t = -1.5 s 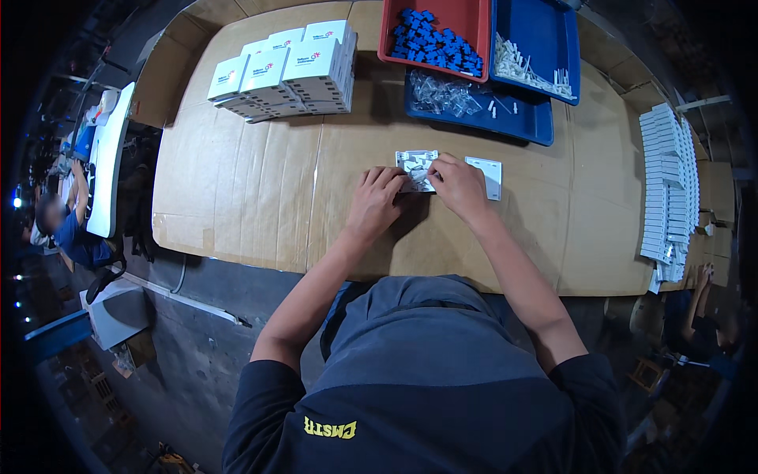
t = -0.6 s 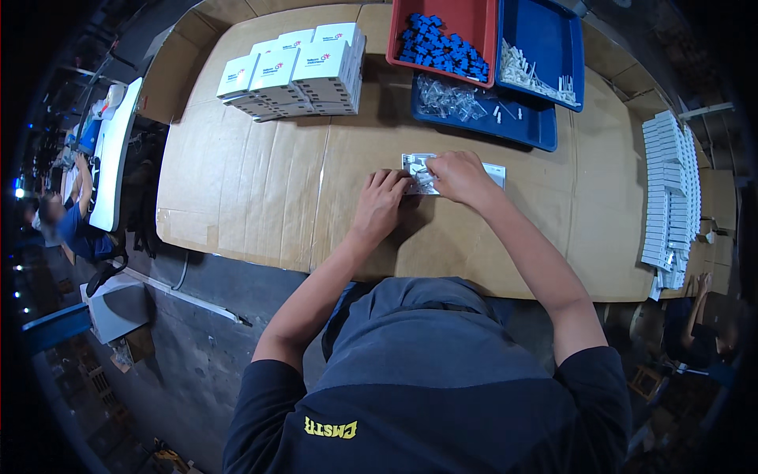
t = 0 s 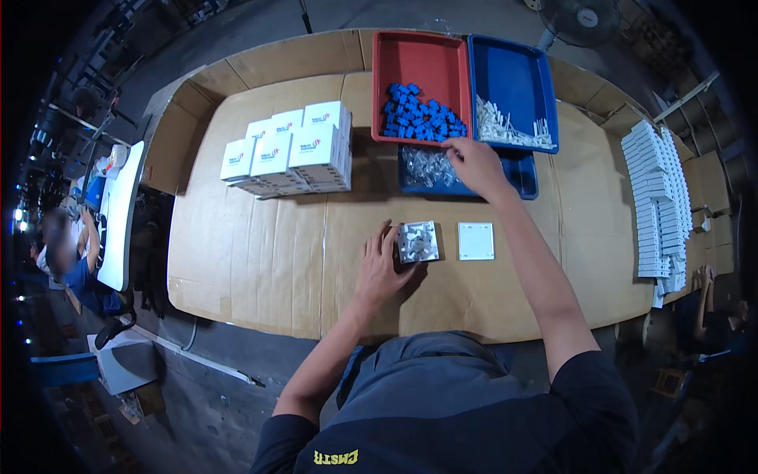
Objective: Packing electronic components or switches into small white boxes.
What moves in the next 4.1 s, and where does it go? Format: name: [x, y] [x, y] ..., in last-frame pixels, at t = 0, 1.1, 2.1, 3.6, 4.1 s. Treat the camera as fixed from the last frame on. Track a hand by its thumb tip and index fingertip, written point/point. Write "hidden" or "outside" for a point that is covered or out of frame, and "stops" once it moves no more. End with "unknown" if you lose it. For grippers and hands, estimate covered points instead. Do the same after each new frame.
small blue connector: hidden [466, 139] [429, 228] [406, 227] [398, 224]
right hand: [451, 154]/[445, 148] [474, 149]/[480, 140] [425, 237]/[427, 226] [411, 245]/[408, 231] [475, 260]/[475, 235]

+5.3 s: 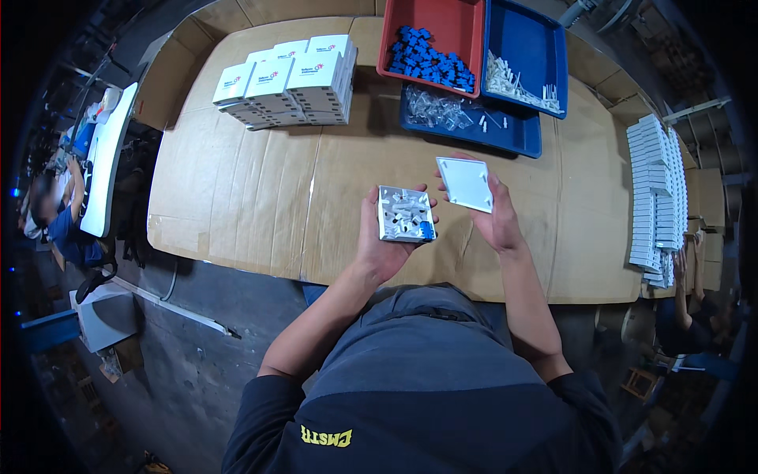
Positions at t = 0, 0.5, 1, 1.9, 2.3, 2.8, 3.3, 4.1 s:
white plastic case body with components: [405, 214] [410, 217] [411, 220] [413, 228] [409, 231] [402, 206] [426, 204] [415, 220]
flat white square lid: [465, 184] [418, 183] [409, 194] [409, 213] [406, 218] [411, 201] [431, 196] [415, 215]
left hand: [374, 188]/[424, 188] [375, 192]/[420, 194] [379, 196]/[418, 193] [385, 203]/[421, 201] [384, 206]/[418, 207] [381, 186]/[408, 184] [397, 218]/[370, 173] [415, 238]/[417, 206]
right hand: [488, 175]/[453, 159] [432, 190]/[410, 174] [423, 201]/[402, 188] [414, 213]/[400, 202] [409, 222]/[397, 209] [412, 215]/[408, 185] [432, 214]/[442, 178] [431, 239]/[431, 205]

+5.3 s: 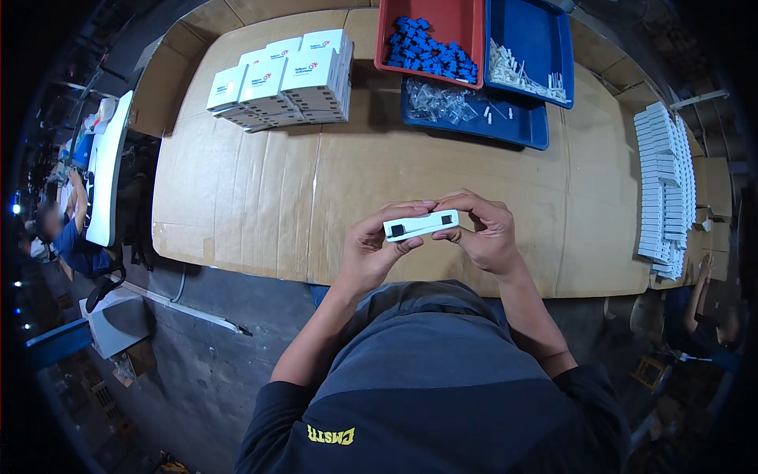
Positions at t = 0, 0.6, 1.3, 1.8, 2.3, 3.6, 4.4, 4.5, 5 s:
white plastic case body with components: [422, 225] [420, 219] [426, 219] [427, 183] [448, 189] [643, 273] [646, 258] [646, 263] hidden
flat white square lid: [422, 219] [418, 213] [423, 213] [432, 187] [454, 191] [643, 275] [646, 260] [646, 265] hidden
left hand: [422, 242]/[424, 212] [419, 234]/[417, 207] [405, 212]/[435, 222] [423, 208]/[410, 184] [439, 232]/[435, 194] [401, 220]/[403, 205] [398, 223]/[401, 208] [400, 224]/[403, 209] [413, 227]/[415, 211]
right hand: [434, 235]/[437, 211] [430, 232]/[429, 202] [447, 213]/[443, 192] [427, 214]/[450, 171] [434, 218]/[462, 160] [636, 272]/[640, 275] [644, 255]/[649, 263] [643, 259]/[648, 266] [624, 266]/[628, 264]

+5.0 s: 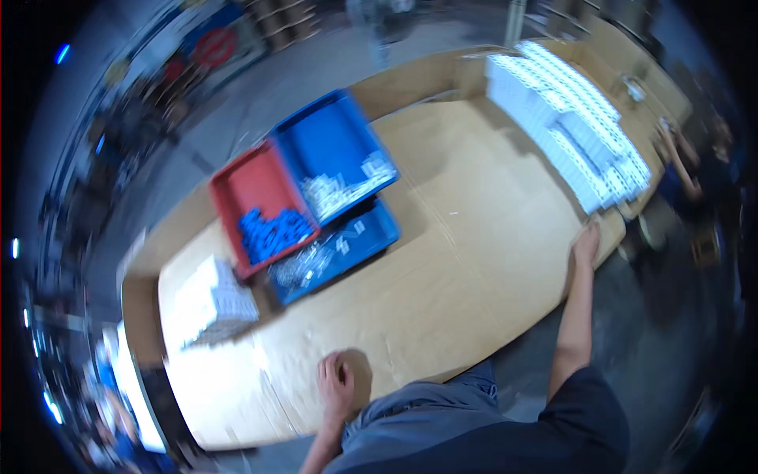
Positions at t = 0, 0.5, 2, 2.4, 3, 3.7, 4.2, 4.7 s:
white plastic case with logo: [185, 301] [185, 301] [190, 264] [177, 297] [312, 367] [297, 366] stops
left hand: [347, 366]/[341, 354] [355, 364]/[343, 351] [366, 362]/[355, 348] [349, 363]/[347, 348] [309, 359]/[337, 349] [300, 360]/[319, 350] [300, 360]/[319, 355] [298, 361]/[316, 359]
right hand: [591, 228]/[596, 221] [504, 271]/[509, 253] [194, 271]/[190, 254] [186, 294]/[180, 268] [325, 383]/[311, 343] [309, 381]/[295, 348] stops

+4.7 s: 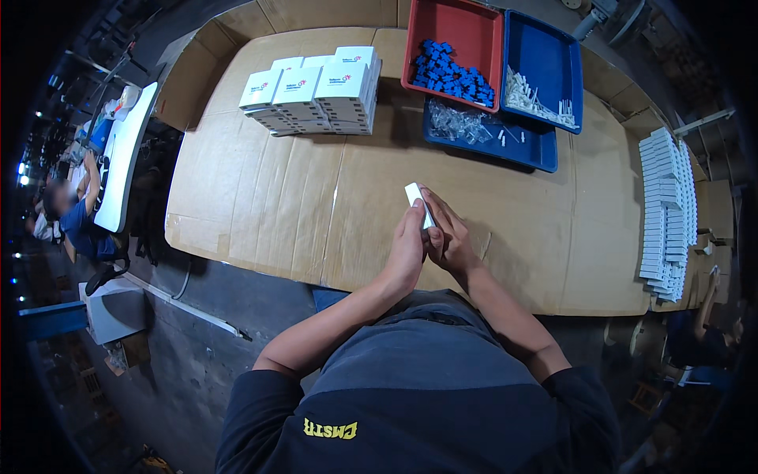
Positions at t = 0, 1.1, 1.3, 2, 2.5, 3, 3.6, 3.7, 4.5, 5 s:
white plastic case with logo: [419, 209] [418, 210] [418, 207] [430, 220] [441, 228] [438, 228] [425, 215] [437, 225] [439, 232] [428, 216]
left hand: [416, 202]/[432, 212] [416, 212]/[412, 182] [415, 213]/[411, 181] [448, 252]/[424, 179] [447, 255]/[440, 194] [437, 251]/[437, 195] [406, 216]/[425, 179] [405, 206]/[439, 190] [419, 208]/[452, 216] [422, 211]/[424, 190]
right hand: [430, 227]/[427, 190] [424, 234]/[426, 200] [427, 233]/[428, 196] [429, 224]/[430, 190] [456, 233]/[435, 219] [458, 229]/[428, 226] [439, 260]/[452, 203] [435, 265]/[455, 205] [446, 243]/[439, 208] [470, 210]/[457, 203]

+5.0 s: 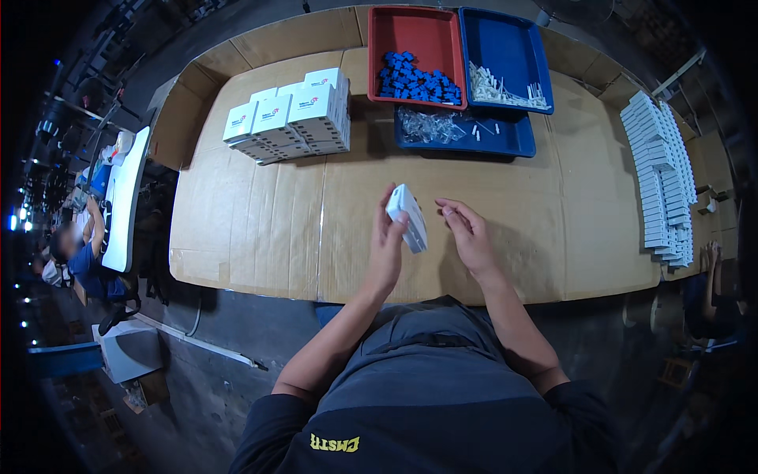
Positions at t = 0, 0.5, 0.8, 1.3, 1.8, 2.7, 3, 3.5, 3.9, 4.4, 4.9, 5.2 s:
white plastic case with logo: [407, 218] [406, 229] [406, 230] [401, 233] [395, 222] [412, 236] [406, 237] [405, 224] [397, 226] [387, 236] [381, 218] [416, 243]
left hand: [399, 213]/[402, 195] [431, 260]/[392, 190] [422, 254]/[394, 195] [408, 258]/[391, 200] [404, 251]/[381, 190] [376, 215]/[423, 212] [375, 214]/[416, 213] [374, 207]/[413, 208] [420, 249]/[382, 191] [371, 254]/[377, 203] [361, 224]/[375, 188] [379, 214]/[425, 215]
right hand: [449, 206]/[437, 202] [412, 228]/[404, 204] [417, 230]/[399, 218] [420, 228]/[397, 226] [412, 223]/[396, 212] [407, 270]/[407, 211] [414, 256]/[404, 209] [450, 199]/[430, 200] [404, 233]/[398, 211] [399, 243]/[385, 229] [398, 272]/[406, 211] [405, 274]/[407, 219]

